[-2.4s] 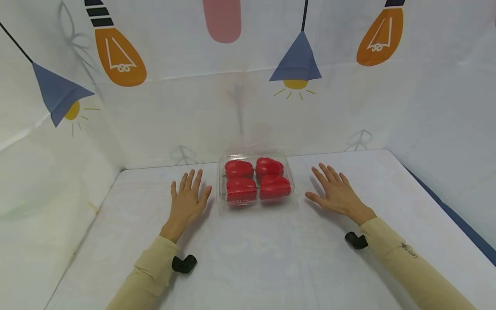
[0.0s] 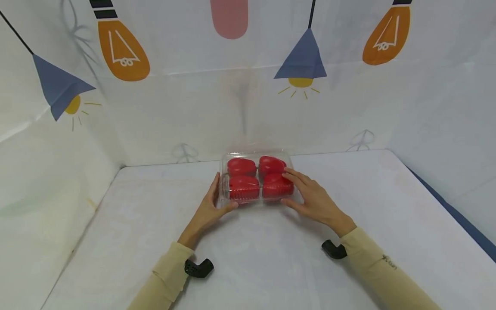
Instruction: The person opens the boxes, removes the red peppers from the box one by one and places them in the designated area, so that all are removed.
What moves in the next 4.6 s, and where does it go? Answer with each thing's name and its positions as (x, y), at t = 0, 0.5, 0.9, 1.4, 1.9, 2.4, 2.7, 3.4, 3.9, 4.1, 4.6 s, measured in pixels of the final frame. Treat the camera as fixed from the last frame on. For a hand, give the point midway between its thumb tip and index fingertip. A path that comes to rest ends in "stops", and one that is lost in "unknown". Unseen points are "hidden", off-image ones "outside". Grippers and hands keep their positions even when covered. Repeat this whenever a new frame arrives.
left hand: (227, 190) (227, 190) (226, 190) (226, 189) (226, 189) (226, 190) (224, 191) (226, 192) (226, 191) (226, 191) (217, 181)
right hand: (284, 191) (285, 191) (286, 191) (284, 191) (287, 192) (286, 193) (284, 194) (287, 192) (296, 175) (300, 169) (301, 162)

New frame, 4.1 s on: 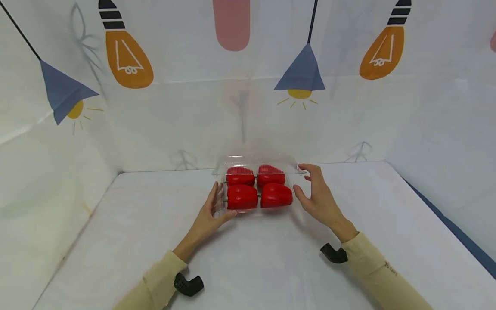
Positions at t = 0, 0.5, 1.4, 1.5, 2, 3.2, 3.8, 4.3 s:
clear plastic clamshell box: (257, 182) (258, 180) (258, 174) (258, 174) (257, 169) stops
left hand: (225, 198) (217, 188) (220, 183) stops
right hand: (299, 177) (300, 171) (298, 157) (297, 156) (294, 146) (288, 160) (277, 181) (273, 192)

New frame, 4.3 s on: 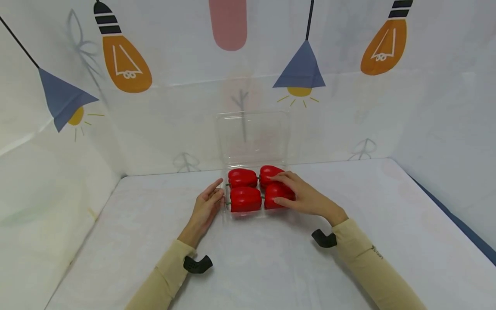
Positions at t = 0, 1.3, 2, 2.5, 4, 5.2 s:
red bell pepper: (280, 195) (280, 195) (281, 197) (280, 196) (282, 188) (294, 170)
right hand: (274, 193) (275, 197) (278, 199) (278, 197) (285, 181) (306, 163)

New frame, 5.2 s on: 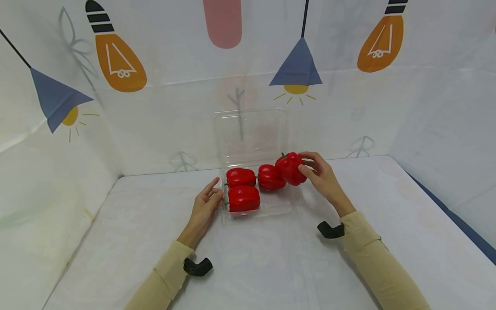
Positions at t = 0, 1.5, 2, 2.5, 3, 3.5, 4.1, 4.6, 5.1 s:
red bell pepper: (291, 169) (303, 165) (303, 170) stops
right hand: (302, 161) (315, 160) (315, 164) (319, 163) (319, 165) (320, 167) (323, 166) (332, 163) (325, 163)

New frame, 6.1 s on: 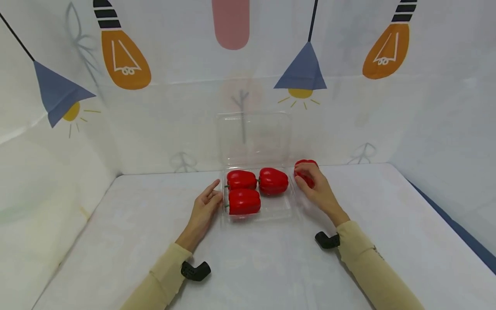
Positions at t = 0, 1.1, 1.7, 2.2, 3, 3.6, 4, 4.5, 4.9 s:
red bell pepper: (274, 181) (274, 181) (273, 180) (274, 180) (276, 177) (279, 174) (281, 172) (285, 169) (290, 165)
right hand: (298, 176) (274, 184) (273, 183) (272, 183) (276, 179) (282, 176) (287, 174) (293, 170) (300, 166)

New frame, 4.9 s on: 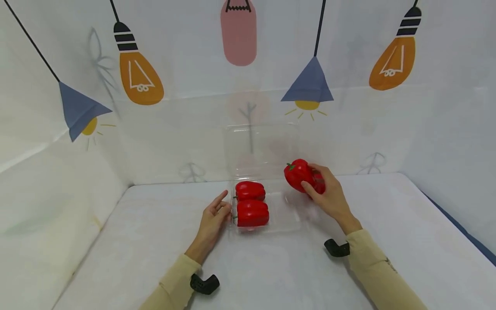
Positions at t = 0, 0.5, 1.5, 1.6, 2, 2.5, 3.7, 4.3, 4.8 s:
red bell pepper: (299, 175) (307, 172) (320, 168) (321, 167) (327, 167) (333, 166) (342, 172) (339, 177) (339, 180)
right hand: (309, 176) (316, 173) (332, 166) (333, 166) (339, 164) (346, 163) (356, 168) (354, 172) (352, 175)

